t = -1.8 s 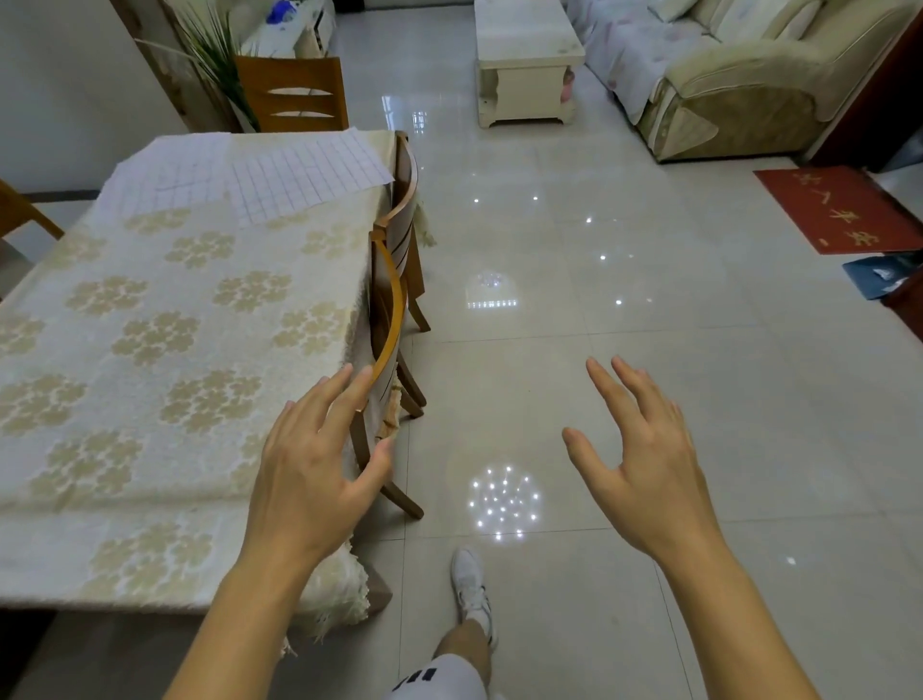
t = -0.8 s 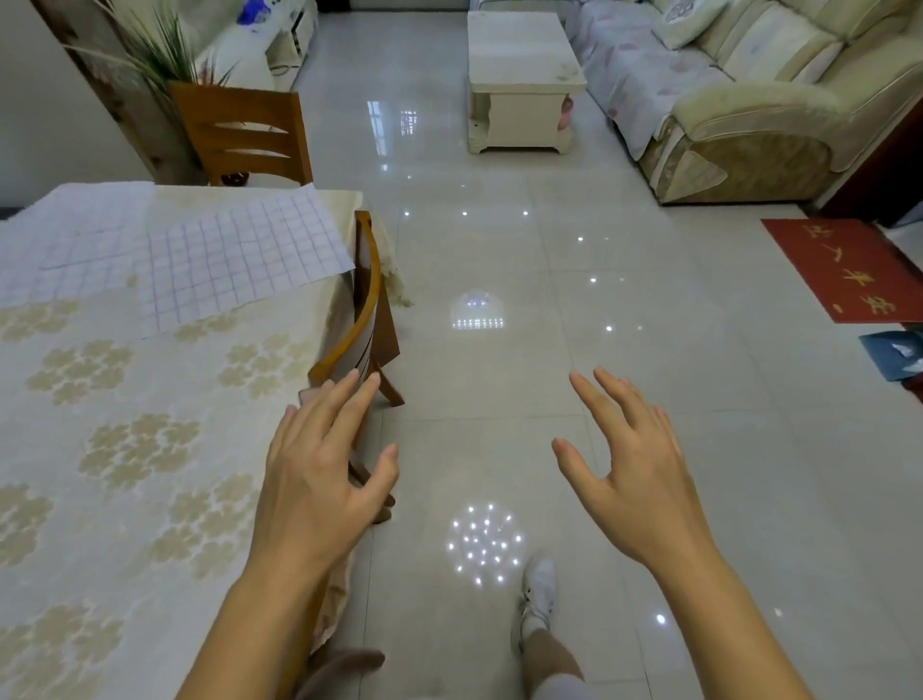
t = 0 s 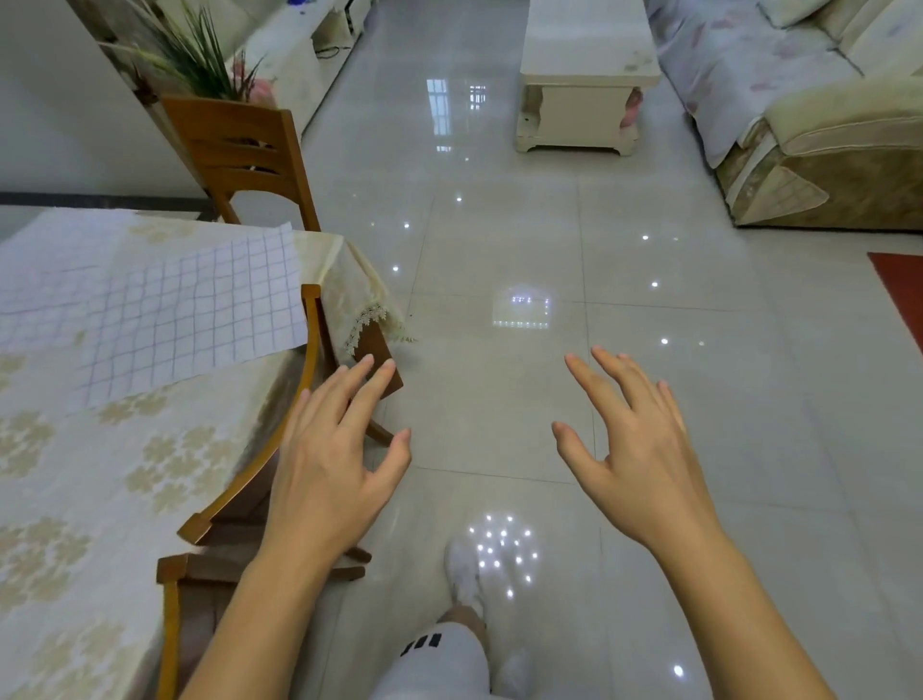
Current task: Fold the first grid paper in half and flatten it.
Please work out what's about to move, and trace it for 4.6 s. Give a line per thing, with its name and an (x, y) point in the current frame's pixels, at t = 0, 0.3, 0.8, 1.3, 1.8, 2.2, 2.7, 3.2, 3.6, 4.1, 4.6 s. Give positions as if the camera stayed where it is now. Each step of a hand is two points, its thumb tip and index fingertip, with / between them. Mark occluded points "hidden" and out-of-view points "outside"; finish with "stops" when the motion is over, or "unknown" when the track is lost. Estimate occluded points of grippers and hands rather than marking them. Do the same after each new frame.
left hand: (402, 430)/(385, 362) (404, 320)/(389, 270) (372, 190)/(356, 164) (370, 148)/(353, 128) (365, 110)/(339, 100) (305, 146)/(268, 142) (208, 173)/(168, 183) (198, 205)/(167, 221) (229, 241)/(200, 258) (293, 270)/(261, 282) (288, 276)/(254, 281)
right hand: (565, 426)/(572, 360) (536, 314)/(544, 271) (470, 187)/(476, 158) (446, 132)/(445, 105) (412, 82)/(396, 68) (335, 127)/(312, 112) (238, 154)/(206, 144) (201, 177)/(165, 171) (195, 183)/(173, 198) (274, 249)/(248, 263) (297, 268)/(267, 280)

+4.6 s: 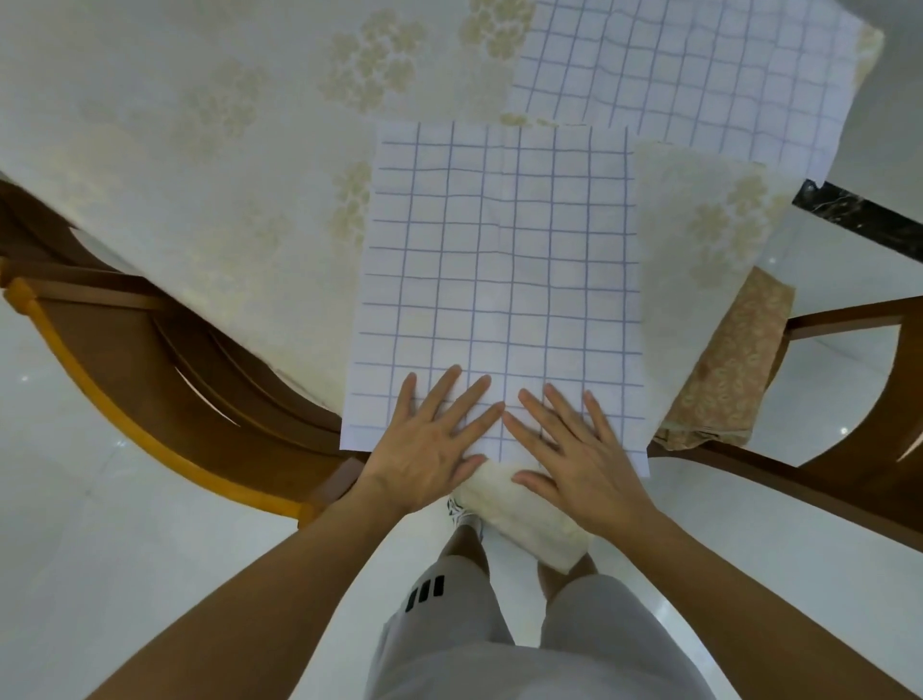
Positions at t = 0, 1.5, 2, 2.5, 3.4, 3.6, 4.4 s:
white grid-patterned sheet: (500, 289) (547, 364) (534, 344) (524, 328) (516, 313) stops
left hand: (486, 457)/(497, 397) (495, 549)/(515, 469) (484, 471)/(492, 402) (437, 296)/(448, 273) (461, 297)/(445, 259) (456, 299)/(437, 259) (502, 337)/(489, 287)
right hand: (518, 472)/(515, 412) (700, 500)/(671, 448) (693, 412)/(667, 361) (613, 282)/(586, 237) (582, 269)/(586, 239) (573, 274)/(584, 234) (555, 323)/(574, 271)

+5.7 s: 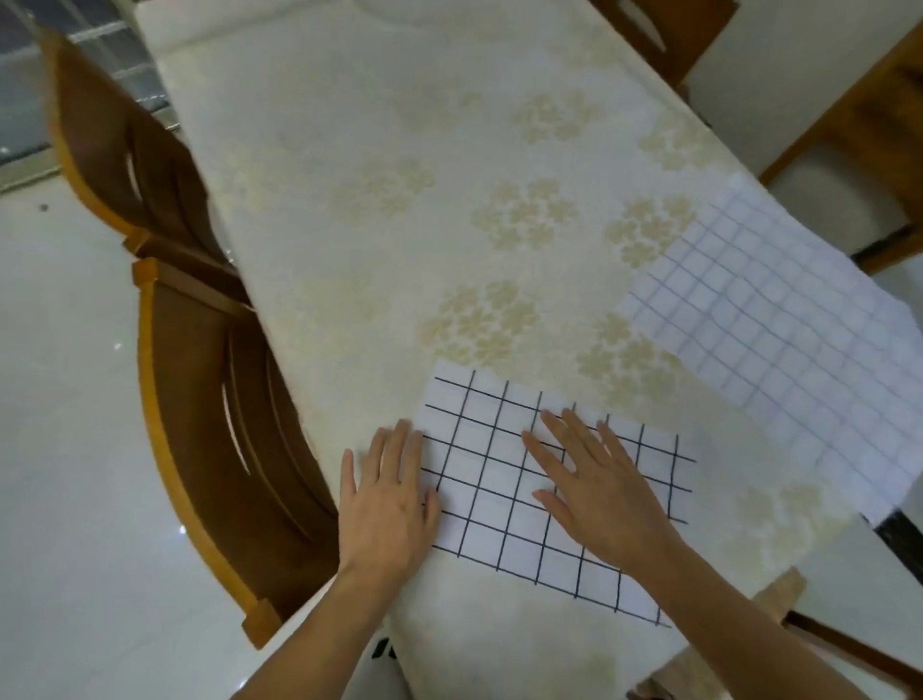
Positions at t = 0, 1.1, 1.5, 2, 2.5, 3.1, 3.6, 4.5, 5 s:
white grid-patterned sheet: (541, 494) (545, 493) (541, 485) (535, 479) (493, 485) (511, 495) (506, 506) (510, 518) (497, 518)
left hand: (429, 492)/(409, 441) (399, 476)/(385, 471) (400, 482)/(394, 478) (400, 470)/(390, 459) (355, 444)/(347, 427) (483, 549)/(482, 516) (552, 622)/(544, 595) (492, 518)/(447, 472) (470, 530)/(422, 483)
right hand: (542, 490)/(538, 436) (429, 437)/(402, 435) (429, 444)/(406, 439) (423, 425)/(421, 419) (409, 385)/(393, 384) (553, 451)/(523, 444) (614, 533)/(584, 511) (481, 469)/(463, 421) (484, 478)/(472, 421)

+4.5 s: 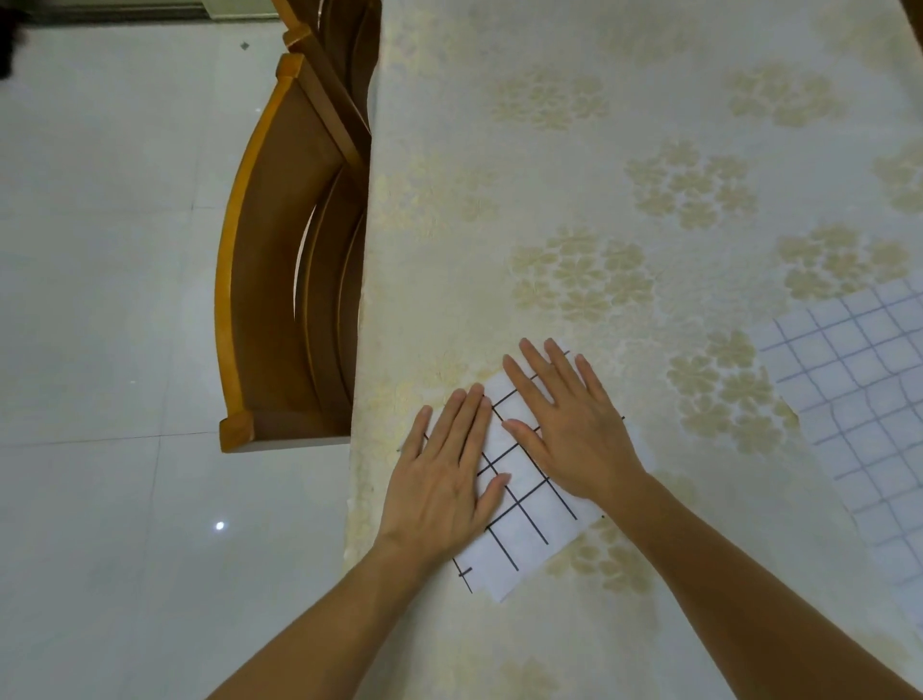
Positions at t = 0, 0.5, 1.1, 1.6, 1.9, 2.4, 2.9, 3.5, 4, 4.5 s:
white grid-patterned sheet: (519, 479) (506, 471) (501, 473) (514, 465) (522, 472) (512, 463) (519, 459) (586, 462) (583, 476) (574, 479)
left hand: (501, 469)/(477, 401) (474, 468)/(448, 397) (475, 468)/(450, 396) (488, 463)/(470, 386) (543, 408)/(558, 380) (581, 392)/(597, 380) (598, 391)/(602, 390) (603, 377)/(637, 378) (516, 481)/(567, 483) (502, 517)/(524, 506)
right hand: (513, 416)/(518, 360) (513, 427)/(528, 364) (507, 416)/(534, 352) (543, 411)/(573, 349) (626, 463)/(638, 439) (618, 463)/(634, 453) (599, 445)/(615, 440) (666, 456)/(677, 421) (587, 554)/(598, 512) (554, 610)/(559, 565)

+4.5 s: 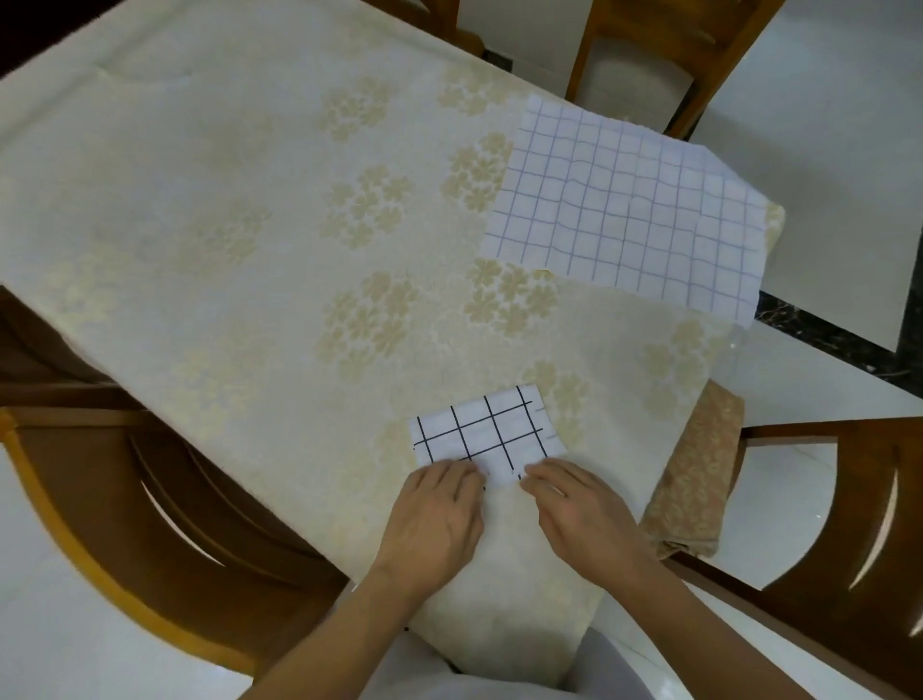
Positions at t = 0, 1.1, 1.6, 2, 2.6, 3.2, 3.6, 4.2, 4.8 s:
white grid-patterned sheet: (485, 437) (476, 447) (480, 443) (484, 440) (483, 443) (488, 438) (484, 408) (490, 374) (575, 445)
left hand: (472, 506)/(478, 484) (468, 464)/(433, 409) (465, 462)/(429, 410) (465, 458)/(429, 409) (417, 457)/(414, 469) (430, 453)/(424, 459) (415, 424)/(421, 432) (364, 349)/(368, 399) (446, 436)/(462, 484)
right hand: (553, 510)/(529, 487) (492, 454)/(504, 397) (506, 455)/(523, 395) (515, 446)/(533, 394) (539, 421)/(556, 431) (541, 422)/(548, 438) (541, 395)/(533, 390) (599, 332)/(576, 351) (686, 390)/(667, 424)

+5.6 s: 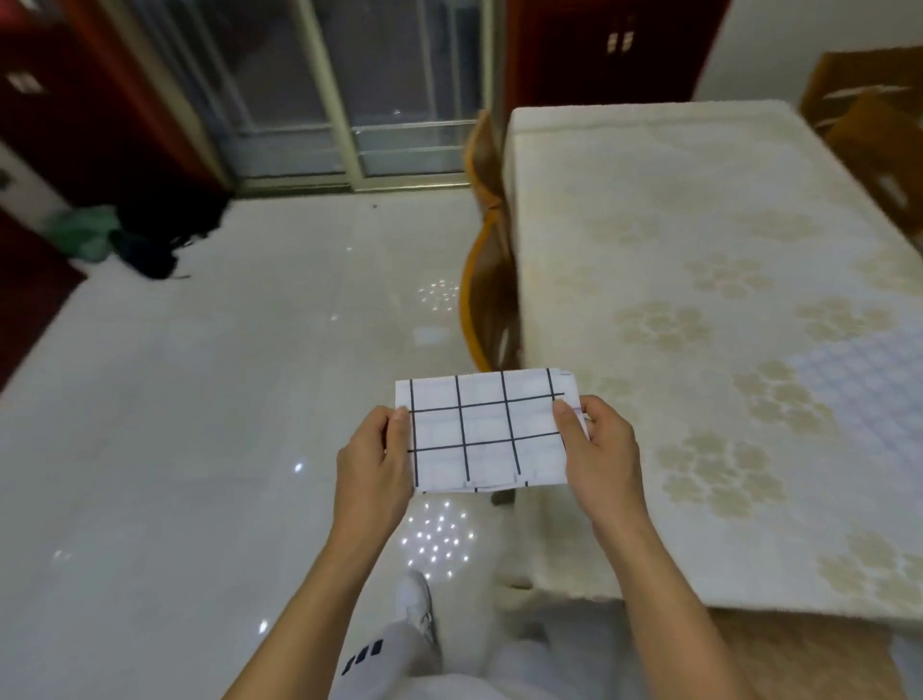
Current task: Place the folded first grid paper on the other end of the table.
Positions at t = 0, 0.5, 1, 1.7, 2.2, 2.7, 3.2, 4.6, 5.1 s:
white grid-patterned sheet: (489, 430) (313, 433) (216, 405) (260, 292) (318, 207) (327, 158) (329, 117) (468, 45) (498, 26)
left hand: (397, 409)/(406, 446) (218, 433)/(227, 474) (130, 400)/(145, 431) (196, 286)/(198, 310) (264, 202)/(269, 226) (284, 152)/(288, 168) (291, 106)/(293, 122) (445, 30)/(445, 42) (484, 10)/(483, 22)
right hand: (562, 406)/(549, 417) (378, 391)/(378, 406) (277, 372)/(284, 392) (313, 270)/(312, 285) (363, 187)/(356, 195) (366, 143)/(358, 148) (364, 107)/(364, 123) (497, 45)/(491, 53) (521, 27)/(513, 33)

